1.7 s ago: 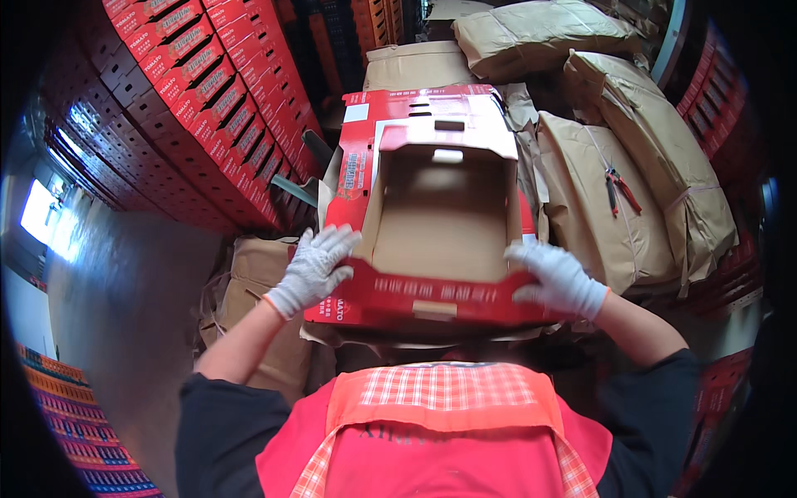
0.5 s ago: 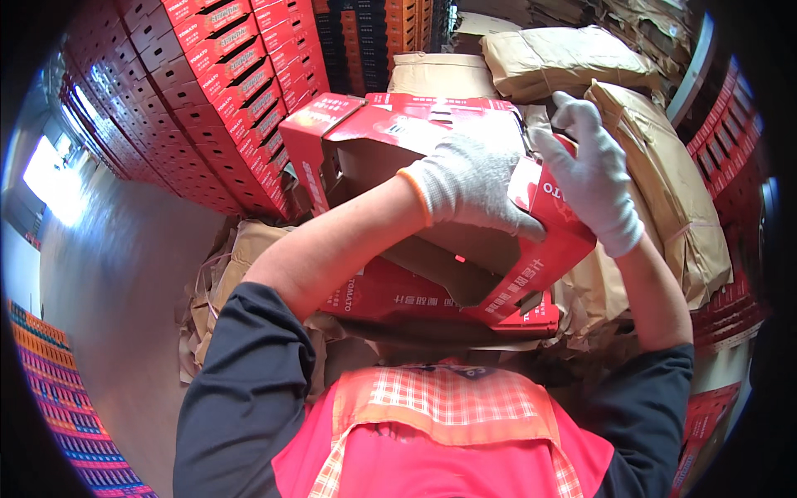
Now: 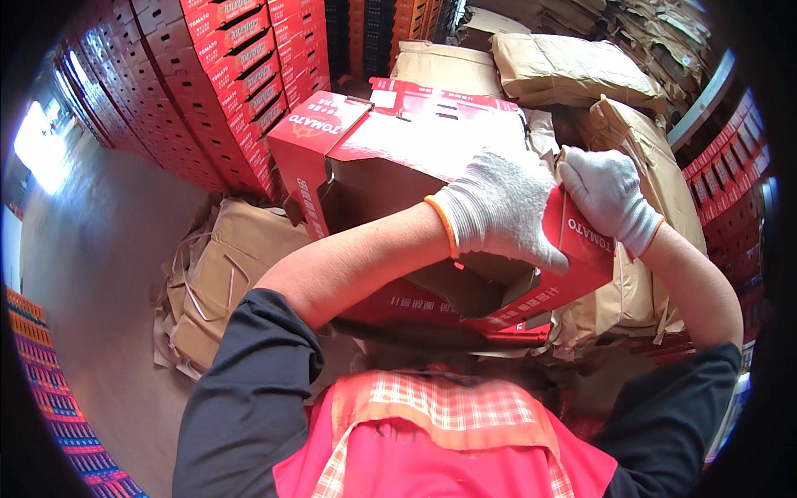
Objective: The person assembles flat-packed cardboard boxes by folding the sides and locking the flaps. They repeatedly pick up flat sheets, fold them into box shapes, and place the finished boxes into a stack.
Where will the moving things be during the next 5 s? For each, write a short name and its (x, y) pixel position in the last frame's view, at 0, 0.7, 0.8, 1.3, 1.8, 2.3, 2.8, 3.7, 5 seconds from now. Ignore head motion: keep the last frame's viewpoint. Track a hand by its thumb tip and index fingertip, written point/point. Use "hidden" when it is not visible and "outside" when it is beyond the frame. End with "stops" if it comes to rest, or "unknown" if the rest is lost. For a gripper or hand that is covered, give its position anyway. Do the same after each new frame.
red cardboard tomato box: (438, 205) (484, 186) (478, 192) (570, 208) (539, 186) (436, 190) (502, 248) (534, 423) hidden
stack of flat cardboard box blanks: (417, 305) (417, 305) (417, 305) (417, 305) (417, 305) (417, 305) (417, 305) (417, 305) (447, 201)
left hand: (549, 263)/(529, 185) (360, 272)/(380, 230) (319, 292)/(342, 220) (584, 314)/(609, 221) (583, 323)/(557, 214) (364, 267)/(364, 229) (445, 360)/(468, 345) (464, 434)/(474, 431) (383, 234)/(364, 199)
right hand: (560, 166)/(572, 175) (578, 179)/(570, 153) (566, 205)/(561, 202) (637, 203)/(629, 187) (546, 227)/(549, 218) (413, 219)/(406, 176) (469, 336)/(485, 301) (489, 448)/(515, 440) (532, 256)/(545, 253)

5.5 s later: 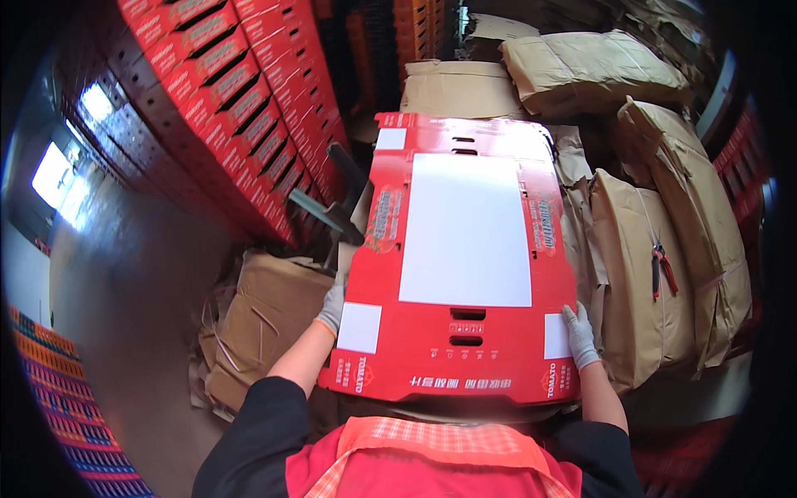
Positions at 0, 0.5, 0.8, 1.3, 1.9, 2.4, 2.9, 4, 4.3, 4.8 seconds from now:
stack of flat cardboard box blanks: (461, 243) (467, 247) (451, 251) (399, 252) (488, 466) (466, 389) (463, 370) (392, 237) (304, 462) (304, 462)
red cardboard tomato box: hidden hidden hidden hidden hidden hidden hidden hidden (431, 265) (435, 283)
left hand: (352, 276)/(363, 275) (340, 287)/(362, 294) (329, 270)/(349, 283) (262, 224)/(284, 250) (459, 280)/(457, 282) (431, 420)/(463, 388) (386, 291)/(393, 263) (311, 266)/(311, 267) (320, 281)/(330, 278) (322, 271)/(338, 267)
right hand: (565, 306)/(572, 300) (558, 317)/(569, 306) (528, 340)/(549, 319) (481, 346)/(494, 330) (406, 310)/(420, 291) (445, 423)/(448, 415) (591, 425)/(584, 426) (542, 261)/(547, 257) (533, 319)/(557, 303) (553, 317)/(549, 321)

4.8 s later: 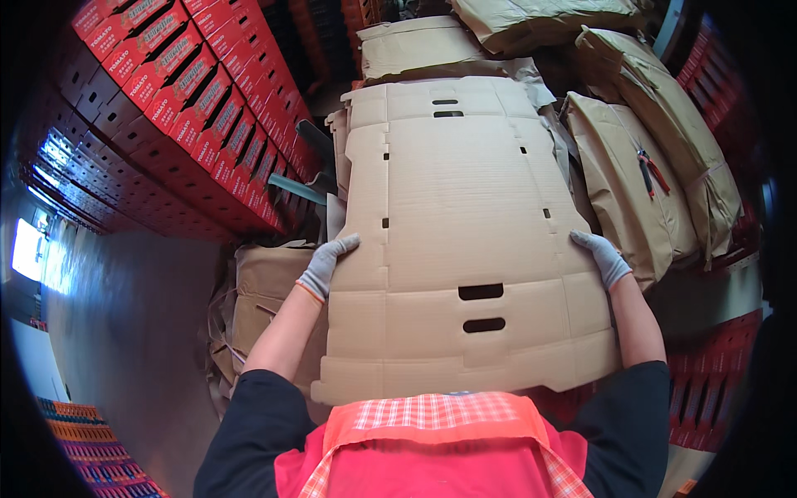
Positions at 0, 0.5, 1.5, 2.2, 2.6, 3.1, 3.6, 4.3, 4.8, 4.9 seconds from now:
red cardboard tomato box: (463, 224) (460, 238) (490, 278) (536, 204) (451, 242) (442, 235) (438, 237) (499, 235) (579, 200) (579, 200)
left hand: (349, 240)/(362, 233) (409, 236)/(398, 202) (429, 400)/(420, 381) (438, 305)/(440, 283) (525, 360)/(523, 322) (556, 289)/(520, 191) (574, 272)/(559, 152) (450, 399)/(406, 312) (626, 317)/(650, 226) (626, 319)/(628, 230)
right hand: (575, 233)/(570, 239) (507, 238)/(512, 214) (577, 361)/(564, 352) (629, 189)/(602, 143) (512, 174)/(509, 134) (597, 169)/(599, 155) (522, 144)/(524, 141) (585, 213)/(572, 210) (634, 207)/(627, 167) (595, 243)/(600, 192)

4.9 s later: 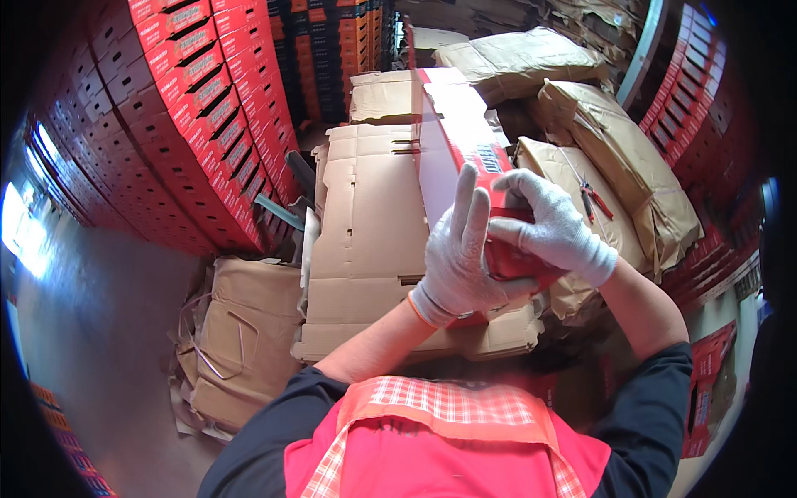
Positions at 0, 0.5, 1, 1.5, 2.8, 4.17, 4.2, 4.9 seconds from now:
red cardboard tomato box: (471, 184) (454, 177) (406, 192) (420, 267) (426, 242) (417, 231) (412, 231) (403, 233)
left hand: (533, 285)/(485, 182) (523, 304)/(492, 219) (464, 313)/(460, 255) (317, 310)/(337, 273) (350, 277)/(343, 259) (510, 280)/(479, 210) (509, 281)/(479, 210) (508, 285)/(485, 220)
right hand: (492, 220)/(501, 188) (411, 246)/(392, 215) (389, 175)/(393, 163) (503, 280)/(480, 268) (492, 264)/(494, 249) (525, 171)/(540, 186) (522, 169)/(538, 186) (502, 181)/(524, 198)

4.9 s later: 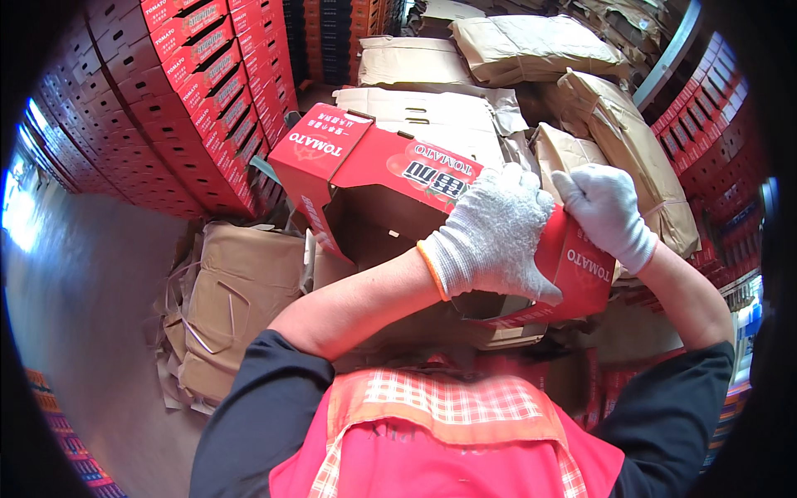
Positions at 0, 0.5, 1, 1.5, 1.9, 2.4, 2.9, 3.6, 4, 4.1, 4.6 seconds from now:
red cardboard tomato box: (436, 218) (446, 230) (450, 203) (551, 201) (546, 192) (507, 191) (412, 237) (594, 376) (572, 388) stops
left hand: (546, 287)/(528, 215) (494, 150)/(501, 110) (447, 354)/(444, 251) (580, 316)/(589, 224) (581, 326)/(543, 211) (504, 332)/(499, 257) (337, 324)/(311, 283) (500, 442)/(511, 441) (506, 416)/(513, 414) (508, 416)/(513, 413) (505, 425)/(516, 421)
right hand: (549, 176)/(565, 196) (486, 215)/(485, 148) (488, 247)/(490, 243) (602, 220)/(594, 196) (564, 245)/(578, 232) (421, 239)/(405, 219) (424, 328)/(415, 281) (553, 443)/(588, 416) (536, 423)/(562, 408) (534, 420)/(559, 406) (526, 421)/(549, 406)

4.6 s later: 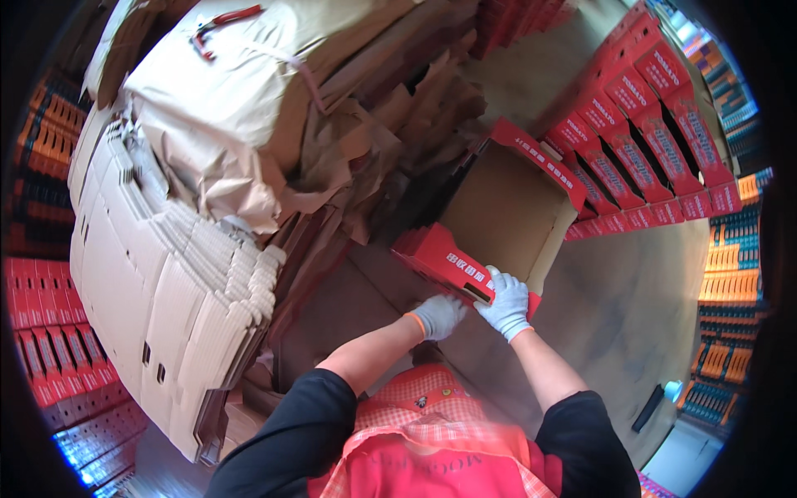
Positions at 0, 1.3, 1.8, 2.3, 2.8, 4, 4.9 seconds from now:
red cardboard tomato box: hidden (129, 298) (119, 322) (122, 369) (117, 327) (85, 429) (89, 419)
left hand: (455, 330)/(467, 311) (134, 361)/(131, 345) (166, 411)/(154, 395) (187, 444)/(188, 432) (148, 386)/(116, 371) (109, 434)/(54, 387) unknown
right hand: (477, 302)/(489, 263) (163, 258)/(169, 237) (175, 235)/(153, 241) (211, 414)/(190, 393) (156, 305)/(116, 278) unknown

